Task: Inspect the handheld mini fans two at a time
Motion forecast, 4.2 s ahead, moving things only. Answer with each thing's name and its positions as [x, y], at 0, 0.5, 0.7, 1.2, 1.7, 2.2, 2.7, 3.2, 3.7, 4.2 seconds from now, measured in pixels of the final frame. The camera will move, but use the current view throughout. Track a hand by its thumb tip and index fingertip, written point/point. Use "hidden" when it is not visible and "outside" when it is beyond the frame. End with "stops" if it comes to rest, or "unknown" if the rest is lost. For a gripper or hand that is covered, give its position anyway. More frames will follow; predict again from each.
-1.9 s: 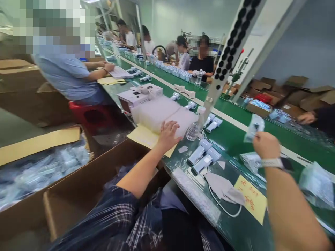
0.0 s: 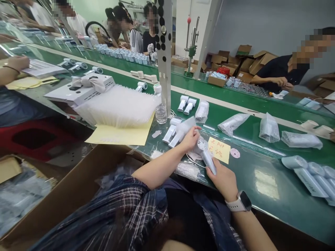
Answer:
bubble wrap bag: [186, 128] [206, 124] [206, 150] [234, 102] [238, 118] stops
light blue mini fan: [206, 153] [222, 161] [208, 150] [235, 103] [239, 118] stops
light blue mini fan: [176, 138] [176, 138] [176, 138] [176, 138] [176, 138] [176, 138] [176, 138] [176, 129] [175, 135] [179, 134]
light blue mini fan: [183, 102] [183, 102] [183, 102] [188, 100] [188, 101] [207, 132] [186, 132] [170, 133] stops
light blue mini fan: [190, 105] [190, 105] [190, 105] [197, 103] [197, 104] [216, 145] [195, 139] stops
white wiping cloth: [195, 155] [195, 155] [195, 155] [195, 155] [261, 198] [251, 177] [226, 137] [202, 142] stops
white charging cable: [195, 162] [195, 162] [195, 162] [195, 162] [195, 162] [195, 162] [195, 162] [181, 166] [188, 155] [188, 161]
left hand: [200, 137]/[204, 132] [217, 149]/[233, 140] [209, 136]/[219, 125] [197, 109]/[193, 106] [196, 109]/[192, 107] [207, 152]/[202, 143] [180, 136]/[178, 133] [173, 137]/[169, 131] [167, 144]/[167, 133] [177, 143]/[173, 137]
right hand: [209, 167]/[209, 162] [207, 170]/[206, 166] [214, 158]/[210, 165] [227, 113]/[230, 117] [257, 169]/[260, 171] [242, 163]/[239, 163] [211, 148]/[211, 151] [197, 160]/[199, 163] [215, 145]/[217, 147] [210, 152]/[212, 156]

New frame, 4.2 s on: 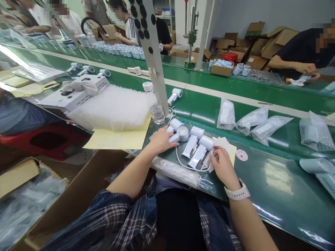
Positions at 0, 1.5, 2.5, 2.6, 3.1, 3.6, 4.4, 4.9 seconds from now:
light blue mini fan: [173, 126] [159, 133] [147, 141] [147, 141] [214, 155] [223, 158] [221, 160] [218, 159]
light blue mini fan: [179, 135] [135, 140] [129, 150] [125, 150] [173, 146] [190, 148] [193, 151] [192, 151]
white charging cable: [187, 167] [147, 143] [146, 147] [148, 147] [158, 151] stops
left hand: [177, 145]/[173, 138] [156, 121]/[182, 135] [150, 135]/[179, 146] [150, 142]/[181, 146] [184, 145]/[195, 142] [204, 167]/[199, 149] [203, 162]/[202, 150] unknown
right hand: [212, 155]/[215, 159] [183, 161]/[186, 171] [191, 159]/[191, 175] [189, 160]/[188, 172] [207, 165]/[214, 158] [217, 169]/[220, 162] [217, 167]/[218, 161] [217, 165]/[216, 159]

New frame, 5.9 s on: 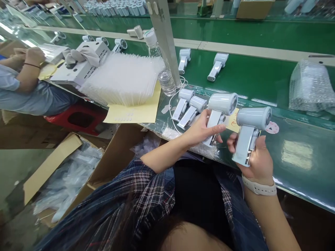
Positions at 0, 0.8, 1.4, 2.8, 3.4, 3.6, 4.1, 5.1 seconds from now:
light blue mini fan: [250, 130] [261, 137] [261, 138] outside [318, 143] outside hidden hidden
light blue mini fan: [222, 115] [225, 121] [230, 126] [166, 93] [214, 122] [227, 127] [215, 127] [237, 130]
right hand: [262, 133]/[239, 132] [270, 134]/[248, 136] [265, 137]/[261, 127] outside [307, 144]/[318, 144] [271, 141]/[284, 129] [218, 138]/[210, 137] [242, 139]/[221, 128]

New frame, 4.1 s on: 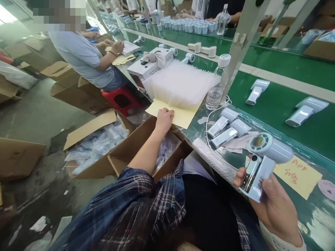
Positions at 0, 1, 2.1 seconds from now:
light blue mini fan: [263, 162] [297, 177] [279, 164]
left hand: [172, 114]/[175, 114] [188, 110]/[181, 113] [187, 119]/[192, 116]
right hand: [266, 175]/[251, 168] [305, 192]/[270, 165] [247, 177]/[262, 163]

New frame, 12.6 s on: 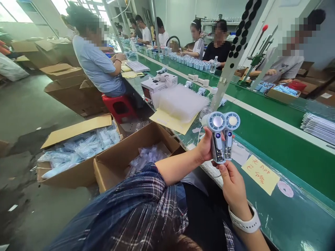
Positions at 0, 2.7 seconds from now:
light blue mini fan: [230, 132] [258, 164]
light blue mini fan: [217, 134] [233, 145]
white charging cable: [205, 166] [200, 139]
left hand: [205, 129]/[222, 141] [234, 164]/[232, 161]
right hand: [218, 162]/[215, 168] [241, 170]/[244, 163]

